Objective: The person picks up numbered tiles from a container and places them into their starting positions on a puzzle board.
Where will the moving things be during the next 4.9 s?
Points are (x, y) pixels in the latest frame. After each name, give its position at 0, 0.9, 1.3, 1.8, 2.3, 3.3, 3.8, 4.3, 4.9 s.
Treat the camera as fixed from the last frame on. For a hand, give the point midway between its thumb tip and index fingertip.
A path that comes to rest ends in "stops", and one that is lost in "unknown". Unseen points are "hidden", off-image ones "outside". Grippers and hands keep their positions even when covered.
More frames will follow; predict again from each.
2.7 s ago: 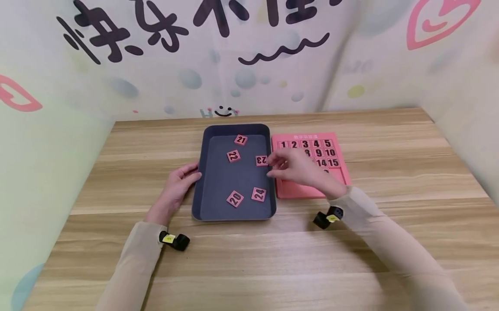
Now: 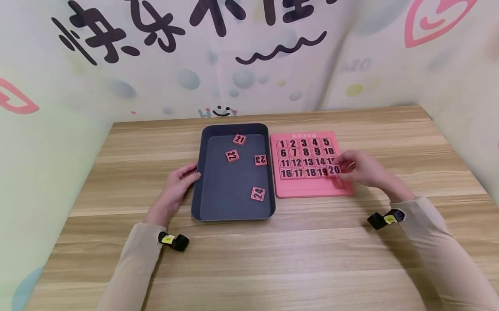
pink number 21 tile: (239, 139) (239, 139) (239, 139) (239, 139) (239, 139) (238, 139) (260, 140) (289, 167) (288, 184)
right hand: (333, 173) (337, 176) (320, 160) (262, 137) (241, 133) (236, 139) (257, 141) (287, 169) (288, 185)

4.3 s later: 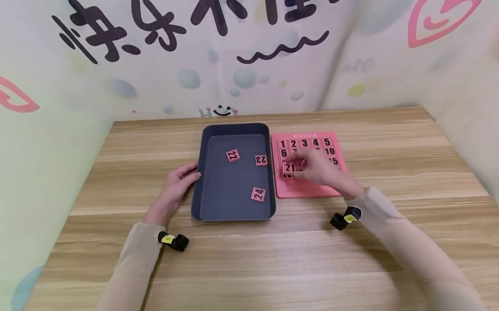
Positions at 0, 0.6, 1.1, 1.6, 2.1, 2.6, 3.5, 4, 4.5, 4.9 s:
pink number 21 tile: (289, 168) (289, 184) stops
pink number 22 tile: (232, 155) (232, 155) (232, 155) (232, 155) (232, 158) (231, 157) (259, 151) (300, 177) (301, 185) (301, 185)
right hand: (288, 169) (288, 186) (277, 172) (240, 150) (230, 158) (230, 156) (255, 152) (294, 179) (299, 185) (295, 184)

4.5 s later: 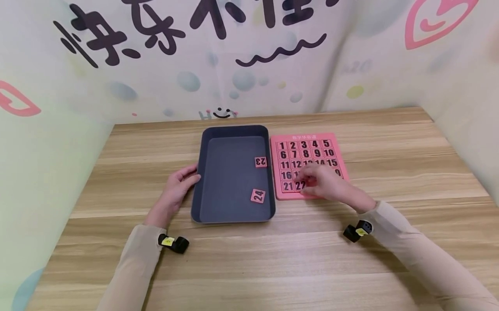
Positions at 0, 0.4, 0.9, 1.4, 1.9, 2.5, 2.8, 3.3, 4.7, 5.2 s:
pink number 23 tile: (260, 162) (260, 162) (260, 162) (260, 161) (262, 155) (299, 169) (300, 173) (301, 177) (314, 184) (313, 187)
right hand: (298, 187) (294, 185) (258, 159) (252, 162) (254, 157) (291, 171) (292, 173) (297, 179) (315, 187) (300, 181)

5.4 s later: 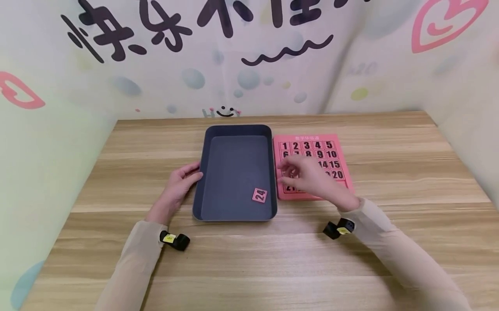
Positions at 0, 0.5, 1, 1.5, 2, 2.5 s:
pink number 24 tile: (260, 195) (259, 196) (258, 195) (256, 191) (301, 181) (331, 185)
right hand: (278, 176) (255, 193) (256, 195) (255, 192) (299, 182) (327, 189)

